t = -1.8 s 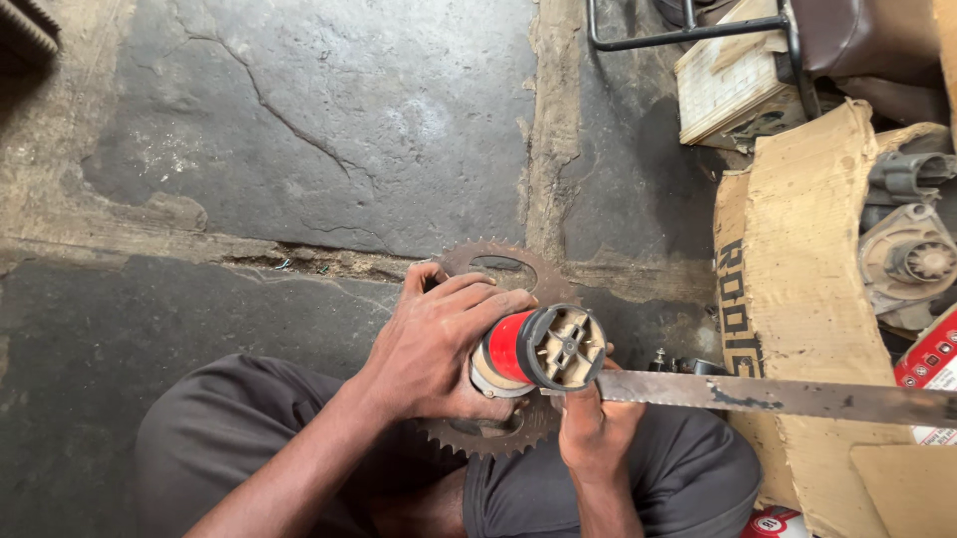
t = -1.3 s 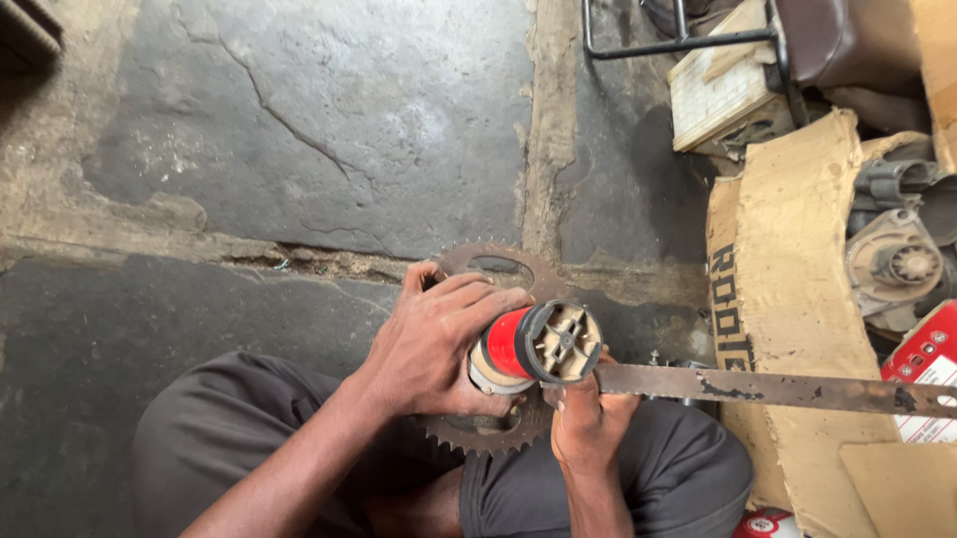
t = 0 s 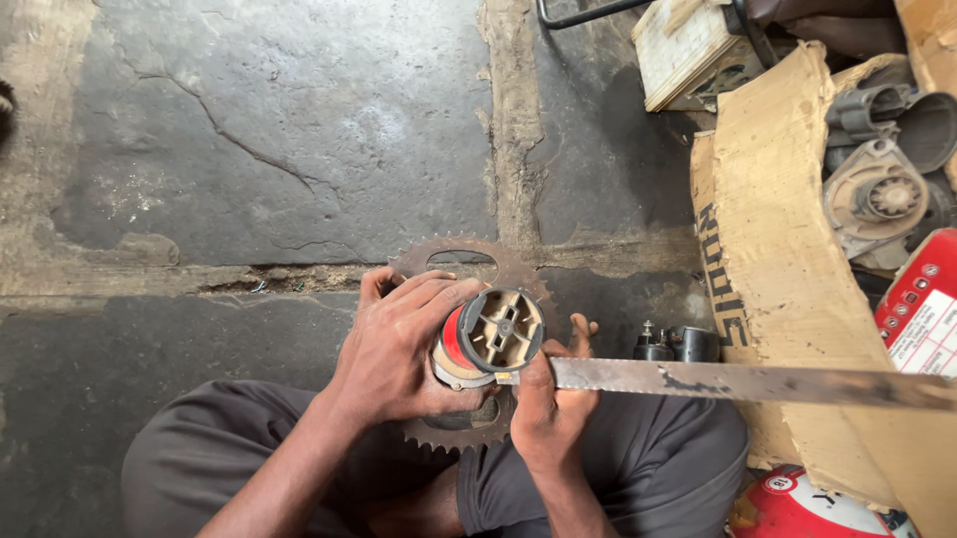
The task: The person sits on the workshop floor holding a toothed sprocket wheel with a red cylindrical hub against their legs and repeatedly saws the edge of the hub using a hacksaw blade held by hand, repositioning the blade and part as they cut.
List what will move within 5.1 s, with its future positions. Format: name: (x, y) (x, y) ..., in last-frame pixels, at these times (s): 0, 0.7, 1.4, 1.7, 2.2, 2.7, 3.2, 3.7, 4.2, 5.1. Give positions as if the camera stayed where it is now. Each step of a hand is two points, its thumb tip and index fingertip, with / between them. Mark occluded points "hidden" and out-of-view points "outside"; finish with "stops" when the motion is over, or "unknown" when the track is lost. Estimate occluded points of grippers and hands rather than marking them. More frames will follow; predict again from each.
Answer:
hacksaw blade: (733, 381) (735, 413) (721, 436) (736, 420) (731, 400) (737, 387) (740, 373) (758, 389) (718, 412) (747, 380)
right hand: (531, 356)/(525, 356) (534, 349)/(523, 353) (541, 357)/(530, 352) (551, 354)/(543, 330) (552, 344)/(541, 335) (552, 351)/(540, 353) (555, 345)/(542, 343) (559, 336)/(553, 324) (621, 346)/(606, 360) (547, 338)/(534, 346)

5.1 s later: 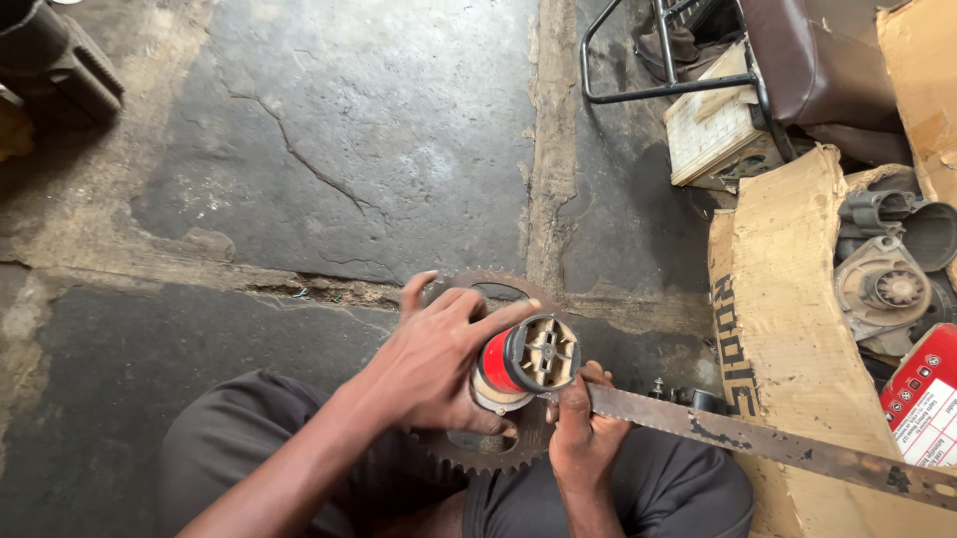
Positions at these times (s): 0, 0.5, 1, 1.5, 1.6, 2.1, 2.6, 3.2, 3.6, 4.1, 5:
hacksaw blade: (755, 439) (757, 416) (757, 458) (758, 466) (754, 475) (760, 467) (763, 451) stops
right hand: (568, 376)/(554, 383) (570, 382)/(558, 382) (564, 385)/(557, 385) (566, 384)/(553, 393) (563, 388)/(554, 389) (576, 387)/(568, 383) (576, 389)/(566, 378) (577, 390)/(567, 381) (589, 386)/(577, 393) (577, 383)/(568, 383) (569, 389)/(559, 378)

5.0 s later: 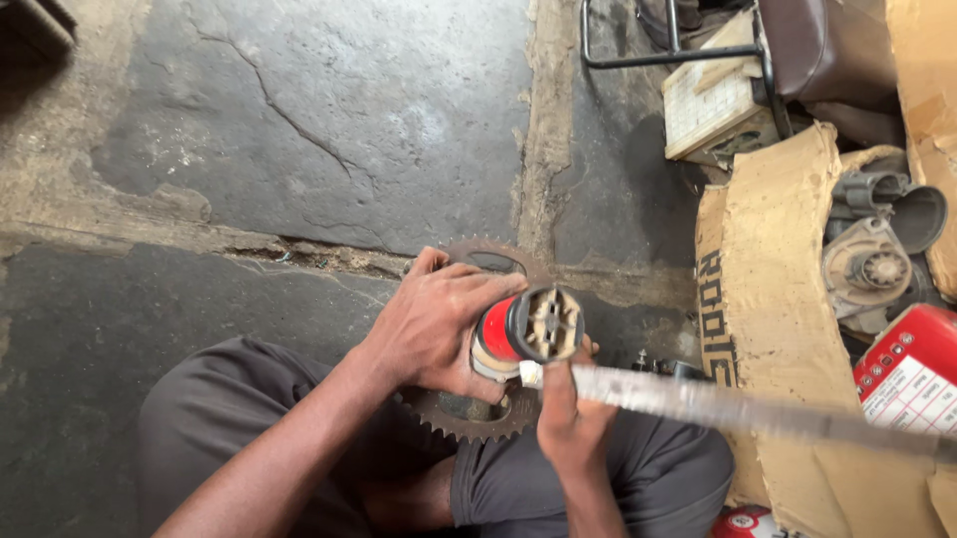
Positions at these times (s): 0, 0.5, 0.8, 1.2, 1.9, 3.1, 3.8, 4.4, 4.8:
hacksaw blade: (742, 411) (745, 418) (748, 387) (756, 353) (699, 345) (720, 364) (682, 372) (752, 306) (746, 323)
right hand: (557, 354)/(548, 343) (563, 354)/(548, 347) (560, 351)/(549, 351) (549, 339)/(541, 334) (574, 328)/(557, 338) (605, 333)/(590, 341) (569, 324)/(565, 318) (570, 332)/(558, 331) (558, 333)/(551, 348)

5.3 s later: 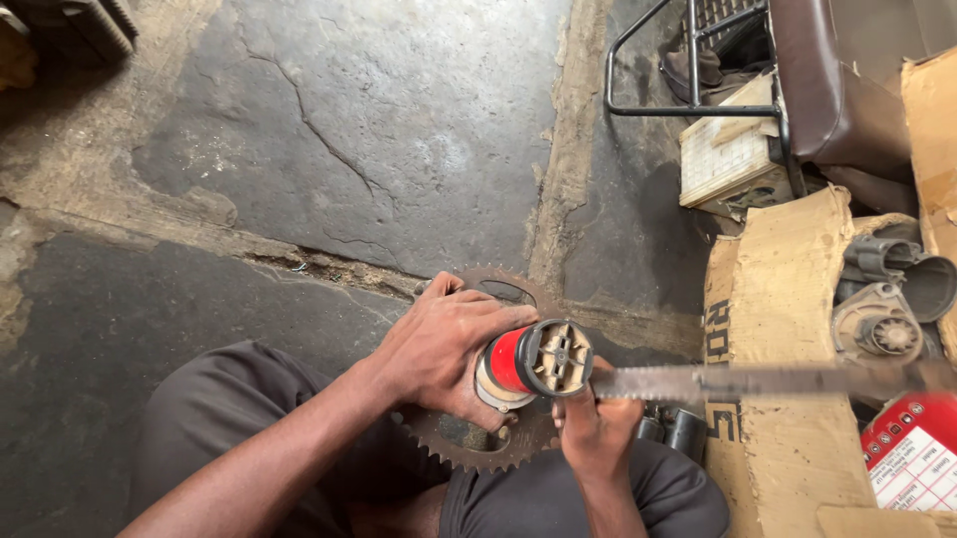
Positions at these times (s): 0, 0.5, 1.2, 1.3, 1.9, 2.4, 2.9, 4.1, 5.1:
hacksaw blade: (755, 381) (761, 359) (761, 409) (761, 392) (757, 395) (756, 398) (758, 377) (749, 404) (723, 410)
left hand: (495, 430)/(531, 313) (494, 429)/(526, 315) (494, 440)/(532, 315) (494, 436)/(531, 312) (494, 437)/(532, 310) (493, 435)/(531, 314) (494, 437)/(535, 311) (501, 438)/(541, 315) (523, 437)/(518, 311)
right hand: (568, 378)/(560, 374) (567, 374)/(554, 379) (568, 379)/(560, 380) (566, 384)/(563, 378) (566, 383)/(561, 380) (566, 381)/(562, 375) (572, 377)/(567, 378) (581, 391)/(575, 389) (607, 399)/(591, 400)

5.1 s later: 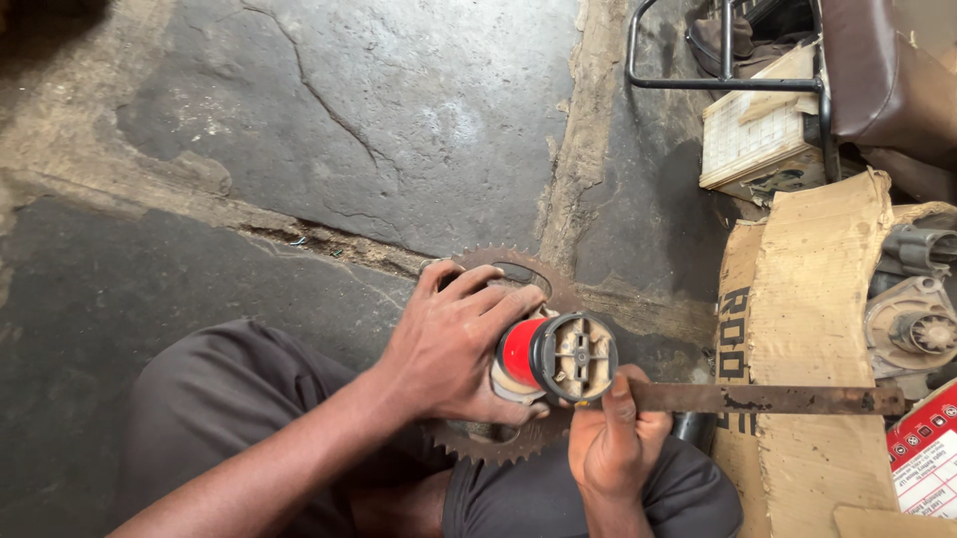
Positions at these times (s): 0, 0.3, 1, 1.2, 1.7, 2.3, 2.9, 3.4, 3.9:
hacksaw blade: (742, 399) (722, 381) (783, 374) (763, 377) (768, 419) (776, 437) (774, 431) (785, 412) (790, 384)
left hand: (533, 420)/(532, 290) (537, 412)/(521, 284) (512, 412)/(545, 292) (512, 411)/(546, 295) (509, 417)/(543, 294) (510, 417)/(545, 298) (509, 413)/(546, 298) (512, 415)/(545, 294) (517, 412)/(549, 294)
right hand: (619, 383)/(602, 383) (616, 365)/(601, 368) (586, 355)/(573, 360) (582, 366)/(572, 355) (578, 370)/(568, 362) (590, 370)/(589, 349) (585, 369)/(574, 363) (590, 367)/(583, 352) (588, 362)/(583, 359)

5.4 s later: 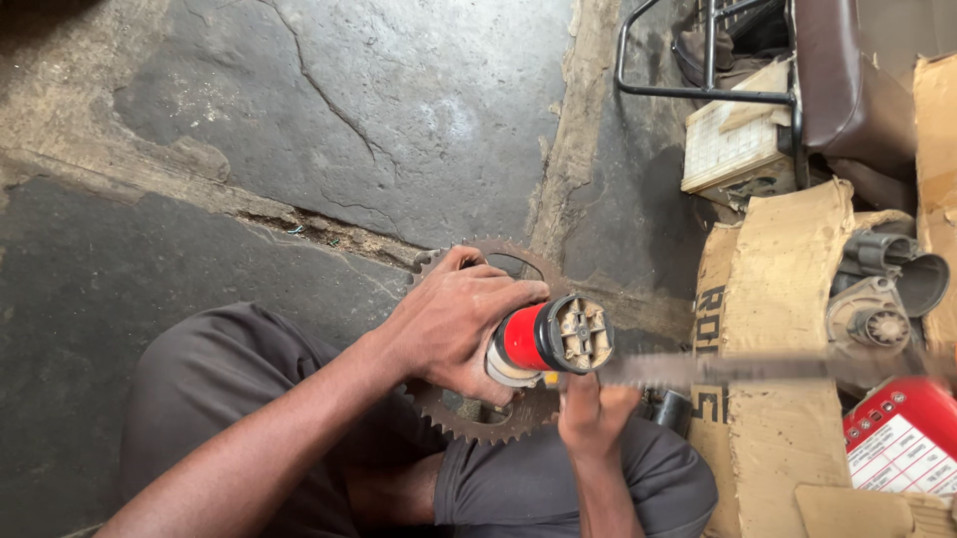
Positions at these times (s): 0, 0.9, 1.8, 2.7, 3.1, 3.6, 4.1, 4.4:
red cylindrical hub with toothed sprocket: (528, 338) (525, 340) (504, 353) (516, 332) (510, 328) (509, 334) (523, 334) (526, 343)
hacksaw blade: (748, 368) (728, 340) (728, 409) (717, 392) (731, 389) (735, 423) (737, 414) (721, 421)
left hand: (501, 401)/(541, 290) (501, 402)/(539, 291) (490, 410)/(524, 299) (510, 395)/(530, 281) (513, 394)/(524, 277) (517, 395)/(525, 283) (519, 399)/(525, 283) (529, 412)/(528, 287)
right hand: (581, 356)/(569, 362) (572, 354)/(562, 377) (594, 380)/(572, 371) (574, 358)/(557, 365) (565, 340)/(547, 349) (556, 360)/(546, 364) (579, 365)/(562, 380) (611, 374)/(591, 388)

